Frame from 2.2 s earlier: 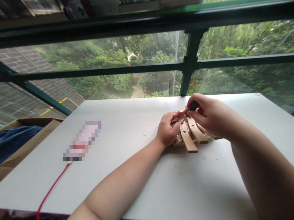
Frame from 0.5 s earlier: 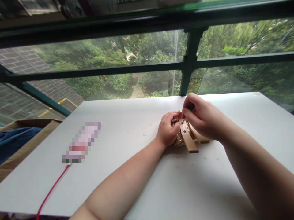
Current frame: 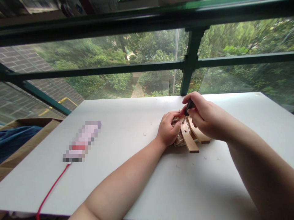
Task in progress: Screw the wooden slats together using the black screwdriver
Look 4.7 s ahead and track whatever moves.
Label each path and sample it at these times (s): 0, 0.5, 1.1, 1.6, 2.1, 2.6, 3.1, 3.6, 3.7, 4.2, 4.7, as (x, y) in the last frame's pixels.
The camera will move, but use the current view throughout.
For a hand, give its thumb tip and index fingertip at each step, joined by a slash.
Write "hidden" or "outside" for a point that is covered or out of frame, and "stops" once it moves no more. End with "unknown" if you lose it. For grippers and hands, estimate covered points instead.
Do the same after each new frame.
right hand: (192, 112)/(185, 105) (187, 114)/(198, 110) (186, 111)/(193, 110) (184, 114)/(188, 115) (186, 112)/(185, 112) (193, 114)/(189, 109) (194, 115)/(187, 107) (194, 114)/(188, 108) (193, 114)/(190, 109) (189, 115)/(193, 112) (188, 112)/(188, 105)

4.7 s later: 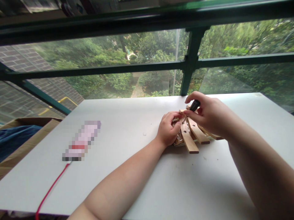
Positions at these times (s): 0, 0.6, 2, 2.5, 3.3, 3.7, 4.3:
right hand: (188, 113)/(188, 105) (187, 114)/(187, 114) (189, 110)/(195, 111) (191, 115)/(186, 110) (186, 114)/(191, 113) (185, 112)/(197, 114) (183, 114)/(186, 115)

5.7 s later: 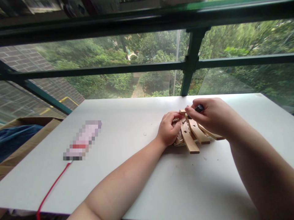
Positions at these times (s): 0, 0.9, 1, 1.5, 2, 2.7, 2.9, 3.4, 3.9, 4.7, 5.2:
black screwdriver: (197, 110) (196, 110) (196, 108) (193, 109) (194, 112) (197, 110) (196, 111) (194, 112) (197, 109) (190, 110) (194, 111)
right hand: (187, 110)/(199, 116) (186, 112)/(185, 112) (186, 112)/(186, 111) (196, 115)/(186, 105) (191, 116)/(195, 115) (190, 113)/(189, 110) (190, 113)/(197, 115) (193, 115)/(195, 113) (190, 108)/(202, 114) (193, 114)/(186, 108) (189, 116)/(200, 114)

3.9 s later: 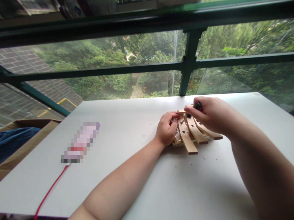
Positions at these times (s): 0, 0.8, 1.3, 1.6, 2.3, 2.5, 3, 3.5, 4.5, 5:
black screwdriver: (195, 109) (188, 110) (192, 111) (192, 110) (191, 110) (189, 111) (185, 113) (189, 109) stops
right hand: (188, 109)/(200, 114) (191, 114)/(184, 109) (187, 116)/(197, 115) (186, 113)/(184, 107) (185, 113)/(188, 113) (184, 115)/(185, 115) (189, 118)/(184, 115) (188, 114)/(191, 111) (186, 117)/(185, 115) (192, 114)/(184, 108)

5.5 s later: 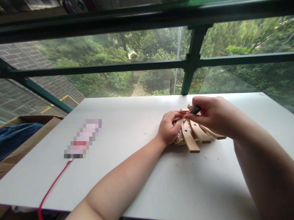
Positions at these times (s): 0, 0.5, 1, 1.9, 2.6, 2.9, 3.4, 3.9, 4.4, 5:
right hand: (188, 115)/(202, 115) (190, 113)/(185, 110) (198, 115)/(190, 110) (191, 111)/(189, 108) (195, 116)/(191, 113) (191, 117)/(202, 114) (188, 117)/(185, 116) (197, 117)/(191, 113) (192, 117)/(203, 114) (199, 120)/(189, 114)

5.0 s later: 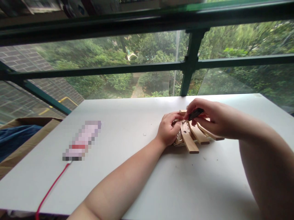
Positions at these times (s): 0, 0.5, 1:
right hand: (197, 121)/(187, 115) (192, 119)/(193, 118) (186, 116)/(202, 114)

